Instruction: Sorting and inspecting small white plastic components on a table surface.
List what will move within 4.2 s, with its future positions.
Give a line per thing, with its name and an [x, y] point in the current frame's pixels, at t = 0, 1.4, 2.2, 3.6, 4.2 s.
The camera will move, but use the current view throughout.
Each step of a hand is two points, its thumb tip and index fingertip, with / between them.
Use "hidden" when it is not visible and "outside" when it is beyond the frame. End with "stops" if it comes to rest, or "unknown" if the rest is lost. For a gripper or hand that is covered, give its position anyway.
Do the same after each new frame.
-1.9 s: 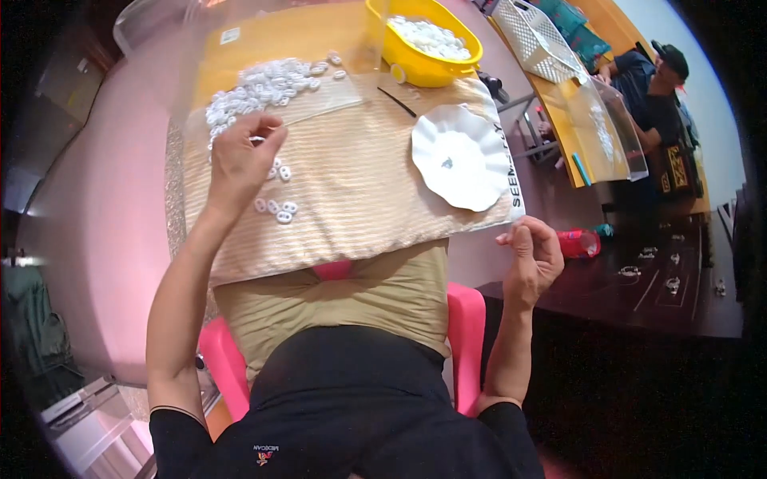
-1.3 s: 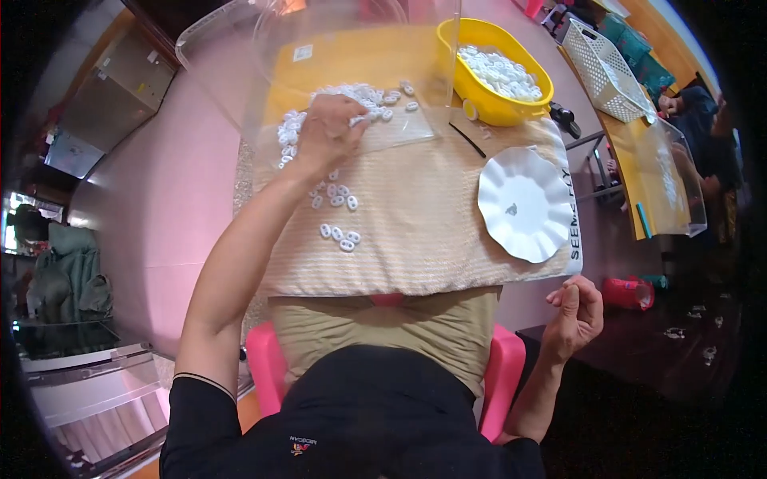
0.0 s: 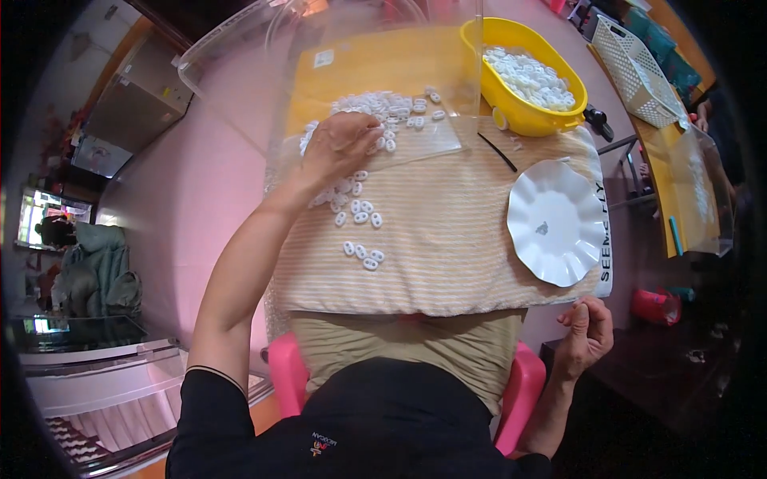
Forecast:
small white plastic insert: hidden hidden [424, 292] [444, 339] [442, 351]
left hand: [377, 134]/[375, 127] [401, 156]/[402, 146] [414, 292]/[423, 278] [435, 341]/[445, 333] [433, 347]/[442, 345]
right hand: [582, 306]/[580, 304] [567, 305]/[569, 297] [505, 318]/[504, 311] [458, 341]/[463, 339] [440, 355]/[451, 351]

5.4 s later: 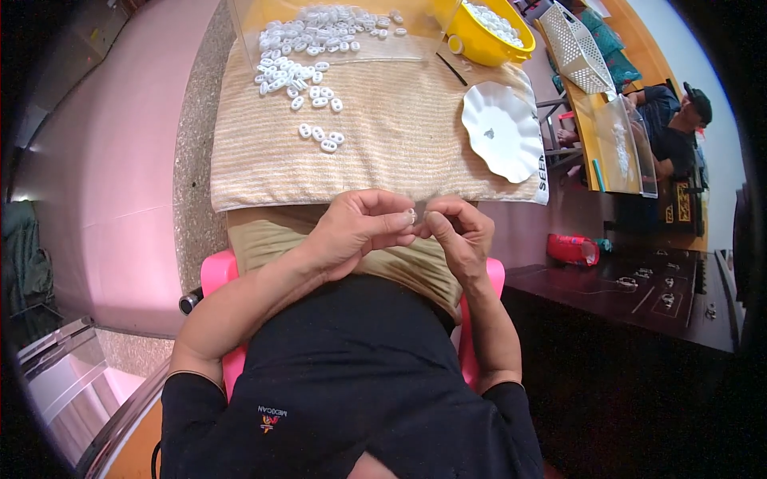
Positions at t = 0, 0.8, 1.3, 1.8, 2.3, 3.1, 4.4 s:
right hand: [431, 215]/[428, 215] [424, 218]/[421, 217] [426, 218]/[423, 215] [423, 218]/[419, 215] [420, 219]/[416, 216] [417, 220]/[415, 222] [418, 216]/[418, 229]

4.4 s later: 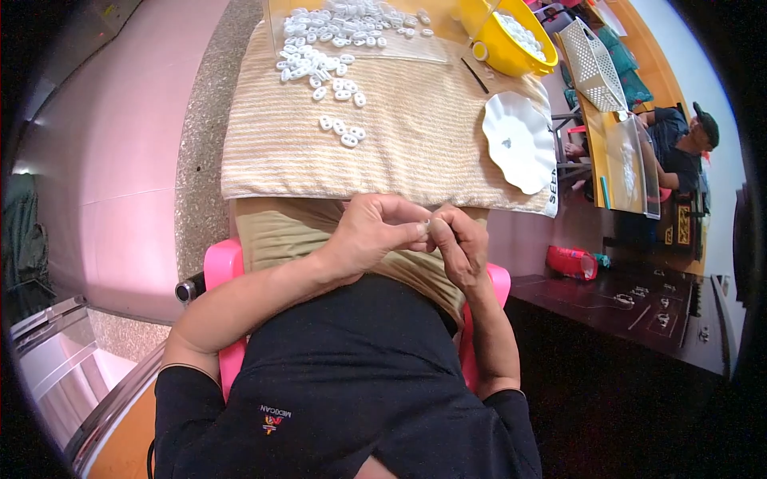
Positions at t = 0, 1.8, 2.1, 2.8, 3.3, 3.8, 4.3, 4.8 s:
small white plastic insert: [428, 225] [432, 220] [436, 221] [411, 192] [390, 171] [383, 168] stops
white oval two-hole plastic housing: [357, 133] [357, 133] [357, 133] [395, 136] [419, 140] [412, 148] [400, 161] [397, 165]
tiny metal spring: hidden [444, 218] [445, 219] [420, 189] [398, 168] [389, 164] hidden hidden
left hand: [426, 228]/[431, 219] [427, 224]/[431, 212] [428, 226]/[433, 213] [406, 198]/[411, 185] [386, 174]/[388, 167] [378, 170]/[380, 163] stops
right hand: [433, 220]/[431, 232] [436, 184]/[434, 173] [383, 144]/[378, 133] [405, 145]/[396, 130] [419, 149]/[414, 139] [414, 160]/[408, 141] [403, 174]/[396, 155] [401, 181]/[392, 159]

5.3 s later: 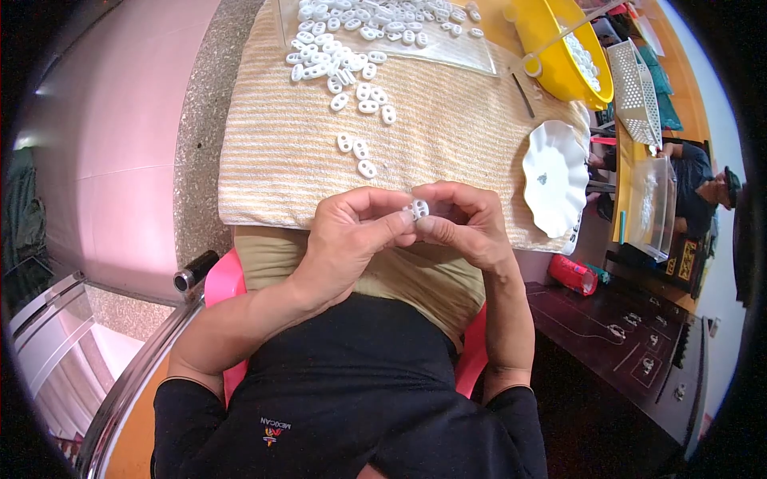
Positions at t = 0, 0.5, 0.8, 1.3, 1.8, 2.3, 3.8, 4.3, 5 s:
small white plastic insert: [410, 212] [411, 211] [414, 215] [418, 221] [428, 225] [427, 234] hidden hidden hidden
white oval two-hole plastic housing: [421, 208] [422, 210] [425, 215] [429, 223] [439, 232] [436, 240] hidden hidden hidden
left hand: [408, 214]/[413, 201] [407, 215]/[408, 204] [411, 217]/[413, 211] [414, 222]/[415, 213] [415, 227]/[421, 218] [418, 233]/[420, 222] [419, 218]/[417, 220] [438, 255]/[436, 250] [444, 269]/[440, 262]
right hand: [425, 223]/[414, 195] [423, 225]/[415, 198] [425, 229]/[419, 202] [427, 239]/[420, 209] [436, 243]/[429, 210] [439, 257]/[430, 216] [542, 169]/[547, 161] [511, 98]/[512, 80] [370, 151]/[373, 136]

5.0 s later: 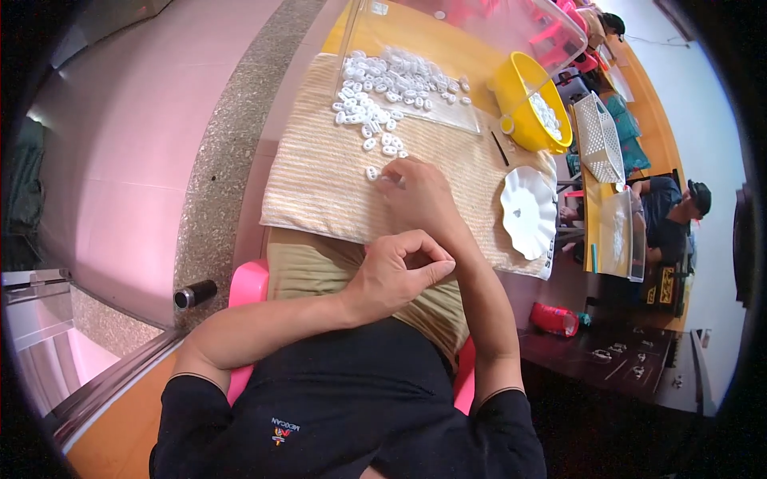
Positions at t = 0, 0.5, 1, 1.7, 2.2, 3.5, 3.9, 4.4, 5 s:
left hand: [446, 268]/[443, 264] [446, 262]/[440, 259] [446, 254]/[440, 253] [441, 246]/[435, 249] [440, 242]/[433, 245] [440, 241]/[435, 246] [441, 240]/[436, 244] [439, 240]/[433, 245] [396, 179]/[393, 178]
right hand: [385, 186]/[388, 176] [401, 157]/[404, 146] [384, 136]/[383, 130] [389, 140]/[388, 135] [386, 140]/[387, 132] [393, 137]/[393, 128] [390, 139]/[394, 131] [383, 140]/[392, 139] [407, 145]/[404, 155]

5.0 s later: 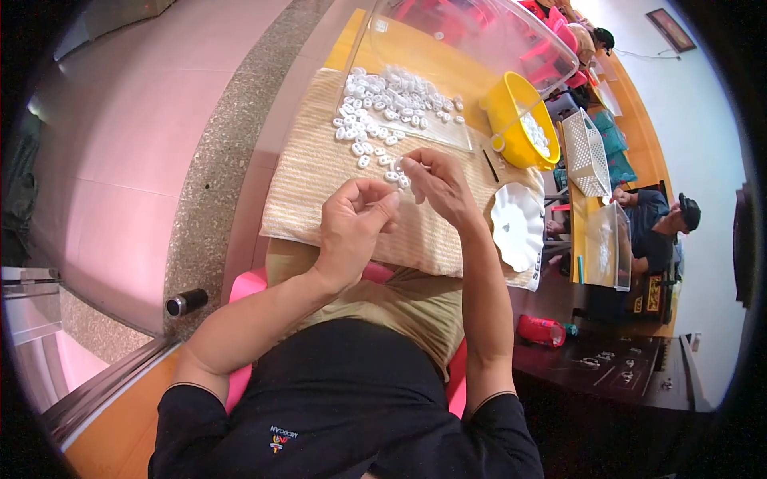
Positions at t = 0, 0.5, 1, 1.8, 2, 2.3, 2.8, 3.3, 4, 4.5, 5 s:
small white plastic insert: hidden hidden hidden hidden [404, 208] [413, 228] [416, 235] [416, 235] [417, 240] [424, 252] [424, 255]
left hand: [396, 195]/[392, 194] [391, 201]/[377, 181] [388, 203]/[381, 186] [390, 200]/[391, 197] [399, 212]/[398, 204] [411, 230]/[413, 217] [416, 240]/[417, 227] [415, 241]/[416, 229] [417, 247]/[416, 235] [424, 254]/[423, 249] [425, 256]/[424, 251]
right hand: [406, 162]/[402, 172] [399, 163]/[402, 157] [385, 154]/[385, 152] [404, 207]/[398, 199] [411, 213]/[405, 204] [432, 224]/[429, 214] [513, 231]/[514, 223] [506, 231]/[510, 224] [511, 234]/[513, 229] [451, 253]/[456, 244] [432, 259]/[439, 247]

